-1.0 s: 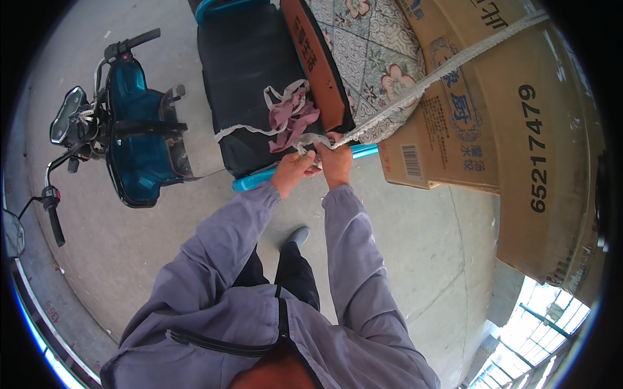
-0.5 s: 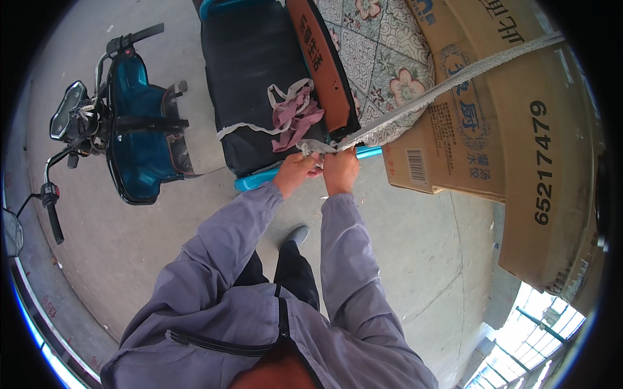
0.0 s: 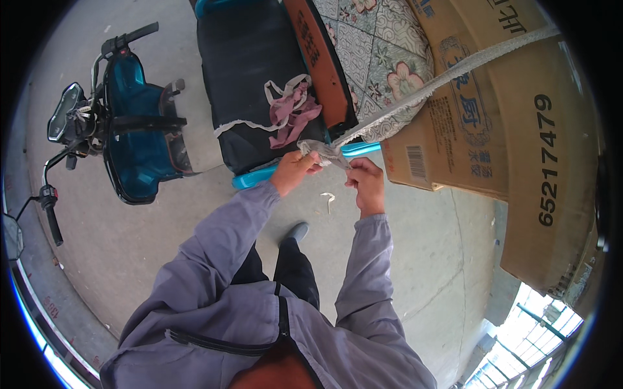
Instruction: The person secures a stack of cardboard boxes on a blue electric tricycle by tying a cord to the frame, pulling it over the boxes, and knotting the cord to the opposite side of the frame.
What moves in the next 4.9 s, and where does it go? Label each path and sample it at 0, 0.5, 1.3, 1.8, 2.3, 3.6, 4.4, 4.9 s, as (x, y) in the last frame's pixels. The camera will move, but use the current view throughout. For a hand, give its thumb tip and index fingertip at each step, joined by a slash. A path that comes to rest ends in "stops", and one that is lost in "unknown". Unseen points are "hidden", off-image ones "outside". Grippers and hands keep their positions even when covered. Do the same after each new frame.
left hand: (315, 154)/(321, 162) (315, 157)/(319, 159) (309, 144)/(313, 158) (315, 151)/(314, 161) (324, 152)/(323, 155) (329, 161)/(321, 159) (323, 180)/(334, 175) (324, 170)/(330, 163)
right hand: (347, 171)/(348, 164) (355, 199)/(353, 191) (289, 213)/(303, 214) (325, 218)/(323, 226) (319, 205)/(327, 191) (322, 204)/(325, 206) (356, 277)/(354, 276) (372, 229)/(382, 217)

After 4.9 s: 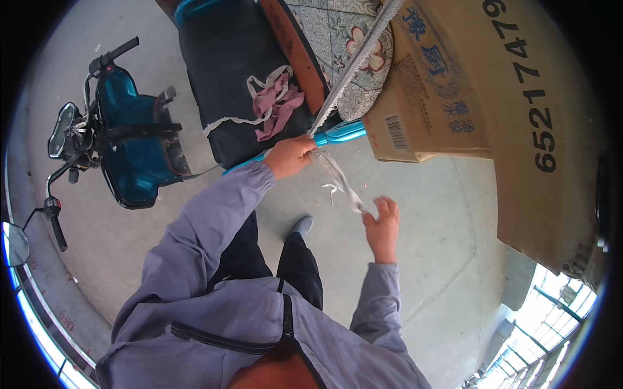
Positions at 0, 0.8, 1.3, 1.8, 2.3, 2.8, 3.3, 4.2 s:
left hand: (310, 156)/(315, 148) (310, 152)/(316, 147) (303, 133)/(309, 123) (302, 132)/(311, 123) (301, 139)/(305, 132) (301, 137)/(309, 128) (299, 135)/(307, 128) (301, 140)/(306, 133)
right hand: (366, 213)/(376, 199) (321, 163)/(318, 155) (320, 133)/(320, 128) (314, 130)/(312, 128) (316, 139)/(318, 127) (307, 138)/(316, 129) (310, 138)/(317, 132) (307, 148)/(312, 145)

